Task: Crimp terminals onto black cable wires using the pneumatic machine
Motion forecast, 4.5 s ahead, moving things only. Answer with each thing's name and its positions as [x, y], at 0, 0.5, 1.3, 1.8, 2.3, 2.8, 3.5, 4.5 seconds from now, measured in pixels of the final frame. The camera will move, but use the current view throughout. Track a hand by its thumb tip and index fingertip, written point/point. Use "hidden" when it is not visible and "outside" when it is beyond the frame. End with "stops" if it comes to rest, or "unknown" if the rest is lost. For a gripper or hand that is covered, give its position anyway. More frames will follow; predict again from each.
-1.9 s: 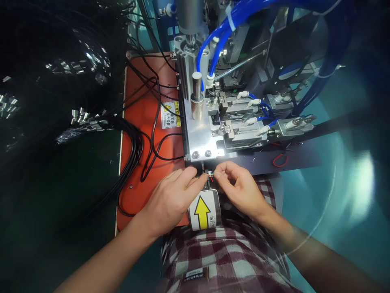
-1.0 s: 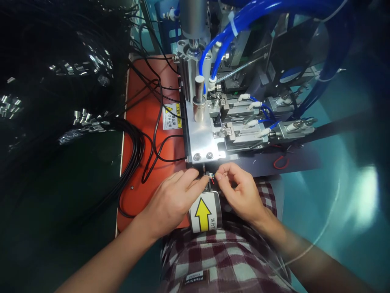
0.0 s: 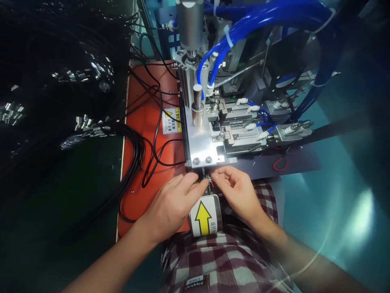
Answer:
black cable with stripped wires: [121, 213] [122, 215] [120, 218] [119, 218] [120, 222] [122, 223] [117, 247] [107, 239]
left hand: [200, 189]/[208, 180] [200, 189]/[209, 180] [199, 190]/[210, 181] [201, 190]/[206, 185] [192, 196]/[204, 181] [195, 194]/[208, 180] [177, 223]/[176, 195] [166, 212]/[166, 187]
right hand: [211, 173]/[212, 178] [212, 175]/[215, 178] [216, 182]/[216, 188] [219, 182]/[217, 186] [216, 174]/[217, 184] [214, 174]/[217, 183] [212, 174]/[216, 185] [236, 174]/[227, 182]

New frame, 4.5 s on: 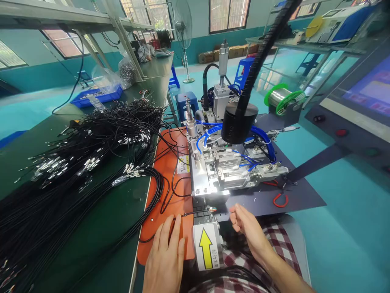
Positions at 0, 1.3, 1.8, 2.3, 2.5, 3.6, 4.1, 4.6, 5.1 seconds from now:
black cable with stripped wires: [145, 240] [176, 201] stops
black cable with stripped wires: hidden hidden hidden hidden [136, 235] [164, 207] [172, 231] [185, 240] [154, 230]
left hand: [178, 238]/[180, 213] [183, 215]/[185, 197] [158, 245]/[173, 228] [141, 222]/[140, 229] [142, 218]/[138, 223] [152, 200]/[157, 188] [163, 191]/[169, 187] [183, 246]/[188, 251] [209, 224]/[213, 215]
right hand: [235, 205]/[230, 214] [239, 237]/[238, 247] unknown

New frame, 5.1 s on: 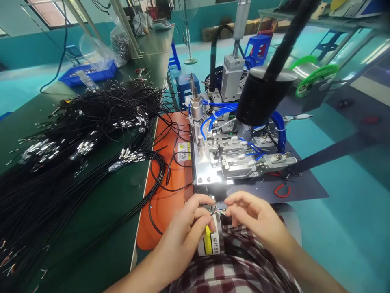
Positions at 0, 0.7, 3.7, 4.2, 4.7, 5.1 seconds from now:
black cable with stripped wires: [152, 220] [158, 214] [184, 205] [184, 205] [183, 206] [179, 204]
red-handled scissors: [280, 184] [280, 184] [317, 275] [301, 276] [297, 273] [282, 261]
left hand: [211, 215]/[216, 205] [210, 216]/[216, 200] [222, 216]/[221, 223] [223, 216]/[219, 222] [216, 237]/[224, 230] [213, 226]/[217, 226]
right hand: [225, 206]/[224, 209] [222, 207]/[223, 210] [299, 272]/[269, 281] [283, 268]/outside [272, 247]/[262, 291] [258, 234]/[259, 277]

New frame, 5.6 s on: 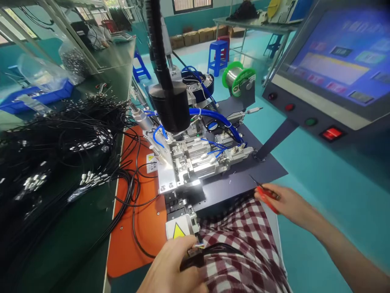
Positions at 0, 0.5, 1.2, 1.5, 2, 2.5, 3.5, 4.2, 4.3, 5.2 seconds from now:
black cable with stripped wires: [135, 236] [133, 240] [128, 241] [131, 236] [127, 239] [127, 238] [128, 237] stops
red-handled scissors: [241, 194] [250, 175] stops
left hand: [201, 272]/[207, 274] [182, 245]/[183, 223] [183, 228]/[186, 219] [181, 228]/[185, 219] [183, 223]/[185, 229] [182, 219]/[183, 228] [183, 223]/[183, 228] [180, 224]/[179, 230] [178, 221]/[178, 230] [189, 232]/[186, 240]

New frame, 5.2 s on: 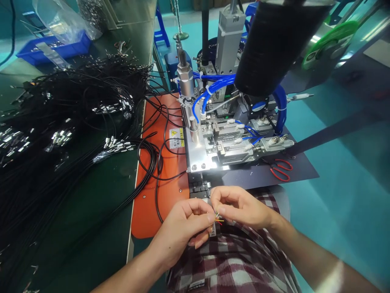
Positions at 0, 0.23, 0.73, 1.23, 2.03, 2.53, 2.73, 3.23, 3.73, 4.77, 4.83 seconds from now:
black cable with stripped wires: [157, 206] [157, 205] [155, 206] [155, 206] [155, 206] [155, 207] [153, 207] [152, 206] [150, 208] [151, 196] [151, 196]
left hand: [218, 213]/[214, 221] [215, 207]/[210, 218] [214, 206]/[211, 215] [217, 211]/[214, 218] [212, 207]/[210, 213] [212, 203]/[209, 211] [212, 204]/[209, 211] [209, 202]/[206, 209] [211, 203]/[207, 208] [202, 194]/[207, 187] [201, 194]/[207, 187]
right hand: [214, 208]/[220, 214] [215, 205]/[221, 212] [219, 214]/[221, 222] [217, 205]/[222, 213] [218, 207]/[221, 214] [213, 204]/[213, 207] [214, 204]/[216, 211] [216, 199]/[215, 204] [212, 201]/[215, 210] [211, 181]/[216, 189] [211, 181]/[216, 190]

